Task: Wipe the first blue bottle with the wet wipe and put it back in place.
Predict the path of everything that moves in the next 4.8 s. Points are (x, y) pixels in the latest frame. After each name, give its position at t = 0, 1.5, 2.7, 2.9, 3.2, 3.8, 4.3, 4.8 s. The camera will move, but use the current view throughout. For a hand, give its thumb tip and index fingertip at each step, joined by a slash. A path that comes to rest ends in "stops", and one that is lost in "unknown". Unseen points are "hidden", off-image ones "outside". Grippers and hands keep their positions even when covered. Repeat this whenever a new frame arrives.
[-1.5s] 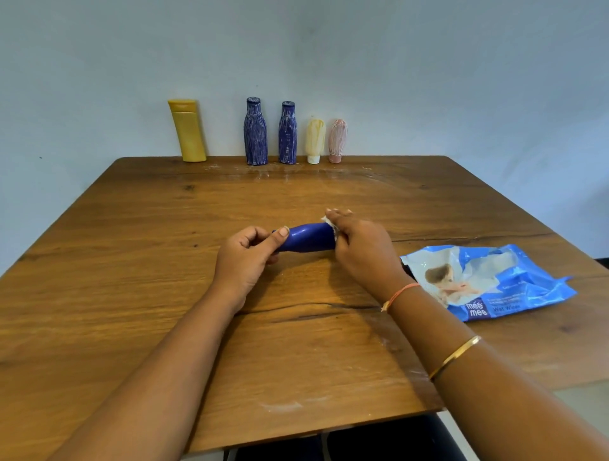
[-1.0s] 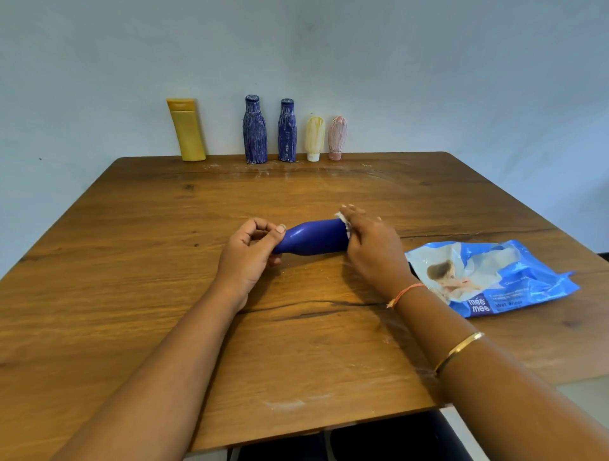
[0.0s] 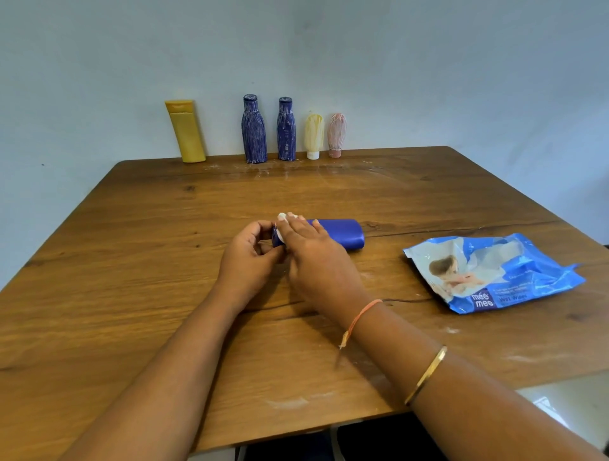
plain blue bottle: (328, 232) (331, 228) (337, 230) (316, 237) (310, 238) (319, 236) (317, 232) (307, 242)
white wet wipe: (282, 221) (301, 230) (300, 223) (328, 217) (316, 221) (345, 216) (344, 216) (319, 221)
left hand: (289, 247)/(287, 224) (290, 239)/(286, 220) (300, 240)/(292, 233) (296, 245)/(288, 234) (297, 241)/(286, 241) (296, 252)/(296, 223) (290, 235)/(287, 228) (281, 230)/(286, 234)
right hand: (291, 245)/(278, 205) (316, 247)/(306, 216) (305, 243)/(292, 205) (337, 238)/(322, 202) (320, 247)/(308, 210) (347, 239)/(338, 206) (351, 234)/(345, 197) (326, 247)/(315, 206)

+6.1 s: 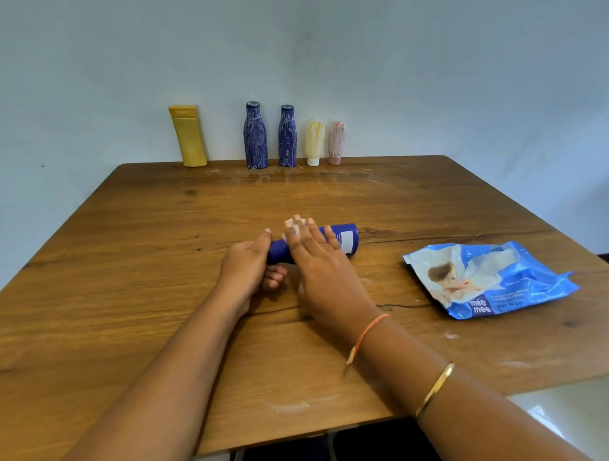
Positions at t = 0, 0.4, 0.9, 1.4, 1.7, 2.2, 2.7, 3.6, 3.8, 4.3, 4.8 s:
plain blue bottle: (325, 239) (310, 248) (320, 243) (317, 244) (321, 246) (308, 239) (315, 223) (330, 226) (323, 218) (312, 229) (321, 231)
white wet wipe: (294, 228) (321, 228) (352, 225) (344, 219) (311, 226) (343, 237) (377, 222) (357, 223) (373, 220) (337, 205) (344, 214)
left hand: (267, 227)/(281, 250) (299, 265)/(294, 241) (296, 245)/(291, 241) (283, 226)/(288, 249) (275, 226)/(287, 261) (273, 231)/(283, 260) (274, 230)/(281, 231) (318, 242)/(315, 205) (316, 234)/(308, 202) (319, 237)/(315, 205) (326, 244)/(322, 213)
right hand: (296, 260)/(288, 216) (323, 257)/(313, 213) (352, 247)/(346, 212) (344, 241)/(340, 204) (308, 261)/(307, 211) (339, 265)/(343, 225) (384, 222)/(378, 212) (342, 223)/(337, 209) (376, 221)/(372, 208) (350, 240)/(329, 207) (360, 236)/(342, 193)

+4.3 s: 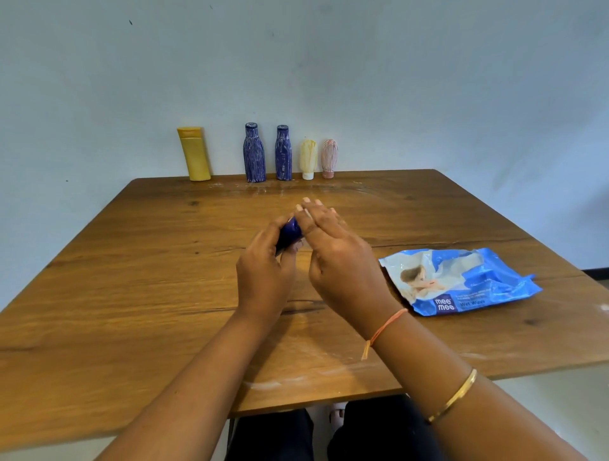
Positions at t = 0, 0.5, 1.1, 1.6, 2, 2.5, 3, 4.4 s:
plain blue bottle: (289, 233) (297, 235) (295, 231) (276, 244) (267, 242) (297, 232) (302, 229) (313, 226)
white wet wipe: (306, 211) (313, 219) (321, 229) (288, 225) (268, 226) (314, 213) (318, 226) (339, 232)
left hand: (296, 240)/(292, 212) (301, 246)/(298, 219) (299, 244)/(292, 215) (290, 241)/(290, 222) (284, 232)/(289, 227) (311, 238)/(311, 213) (313, 236)/(316, 213) (309, 244)/(332, 224)
right hand: (315, 241)/(302, 213) (325, 237)/(313, 202) (330, 231)/(317, 201) (289, 225)/(283, 216) (273, 226)/(267, 216) (320, 216)/(313, 204) (325, 225)/(319, 218) (334, 235)/(334, 228)

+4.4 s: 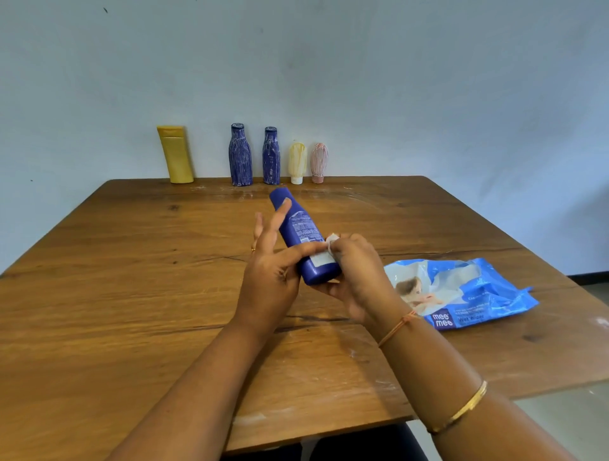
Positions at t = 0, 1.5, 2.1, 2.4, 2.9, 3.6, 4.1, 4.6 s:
plain blue bottle: (304, 236) (286, 239) (298, 249) (296, 277) (318, 261) (304, 253) (295, 258) (298, 256)
white wet wipe: (331, 242) (305, 212) (324, 202) (313, 214) (315, 207) (318, 196) (307, 196) (302, 201)
left hand: (299, 255)/(324, 233) (295, 251)/(287, 212) (307, 246)/(296, 210) (323, 271)/(312, 234) (315, 277)/(316, 246) (322, 262)/(302, 238) (307, 246)/(296, 233) (317, 263)/(298, 240)
right hand: (327, 246)/(326, 237) (313, 218)/(290, 190) (325, 205)/(305, 193) (317, 252)/(290, 216) (332, 261)/(330, 245) (332, 190)/(309, 196) (309, 209)/(298, 196) (320, 210)/(296, 186)

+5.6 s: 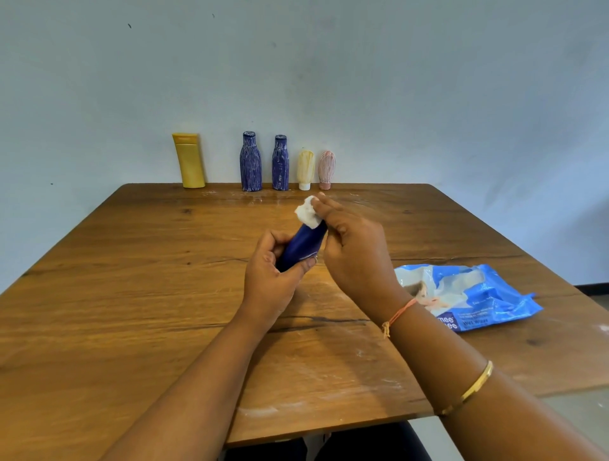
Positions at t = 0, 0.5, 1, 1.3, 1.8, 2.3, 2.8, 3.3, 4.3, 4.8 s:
plain blue bottle: (302, 247) (297, 246) (295, 250) (295, 250) (309, 251) (309, 243) (283, 247) (282, 250) (283, 228) (226, 167)
white wet wipe: (308, 212) (299, 211) (286, 211) (287, 207) (304, 233) (290, 242) (344, 227) (369, 258) (334, 257) (314, 216)
left hand: (317, 261)/(302, 239) (313, 259)/(297, 240) (314, 259)/(298, 231) (314, 258)/(298, 232) (318, 263)/(300, 242) (316, 258)/(298, 230) (299, 249)/(279, 229) (277, 238)/(282, 224) (284, 246)/(270, 227) (231, 182)/(216, 168)
right hand: (330, 232)/(314, 197) (321, 246)/(305, 212) (319, 247)/(303, 217) (321, 249)/(306, 211) (339, 226)/(318, 207) (322, 230)/(304, 190) (373, 224)/(361, 202) (377, 242)/(364, 230) (341, 239)/(334, 226) (318, 198)/(305, 186)

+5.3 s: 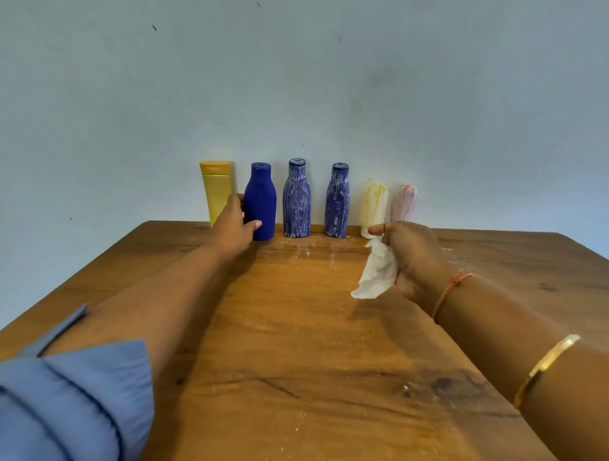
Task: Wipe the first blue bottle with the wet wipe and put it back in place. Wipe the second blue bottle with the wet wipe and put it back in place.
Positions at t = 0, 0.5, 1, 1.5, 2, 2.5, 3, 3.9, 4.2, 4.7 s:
white wet wipe: (377, 270) (362, 255) (358, 257) (367, 262) (382, 263) (370, 264) (372, 264) (400, 260) (401, 279) (480, 312)
large white-streaked blue bottle: (297, 200) (297, 200) (297, 200) (297, 200) (297, 200) (297, 200) (297, 200) (298, 205) (306, 229) (341, 365)
left hand: (259, 219)/(249, 201) (257, 214)/(249, 196) (253, 215)/(250, 189) (251, 225)/(237, 190) (264, 211)/(248, 193) (252, 217)/(248, 183) (249, 229)/(241, 204) (297, 171)/(294, 160) (306, 182)/(294, 169) (278, 327)/(272, 308)
right hand: (376, 234)/(370, 231) (368, 224)/(352, 216) (363, 229)/(347, 221) (367, 229)/(357, 223) (375, 228)/(368, 226) (368, 232)/(357, 228) (374, 232)/(360, 226) (398, 224)/(388, 217) (407, 251)/(403, 232) (497, 311)/(455, 276)

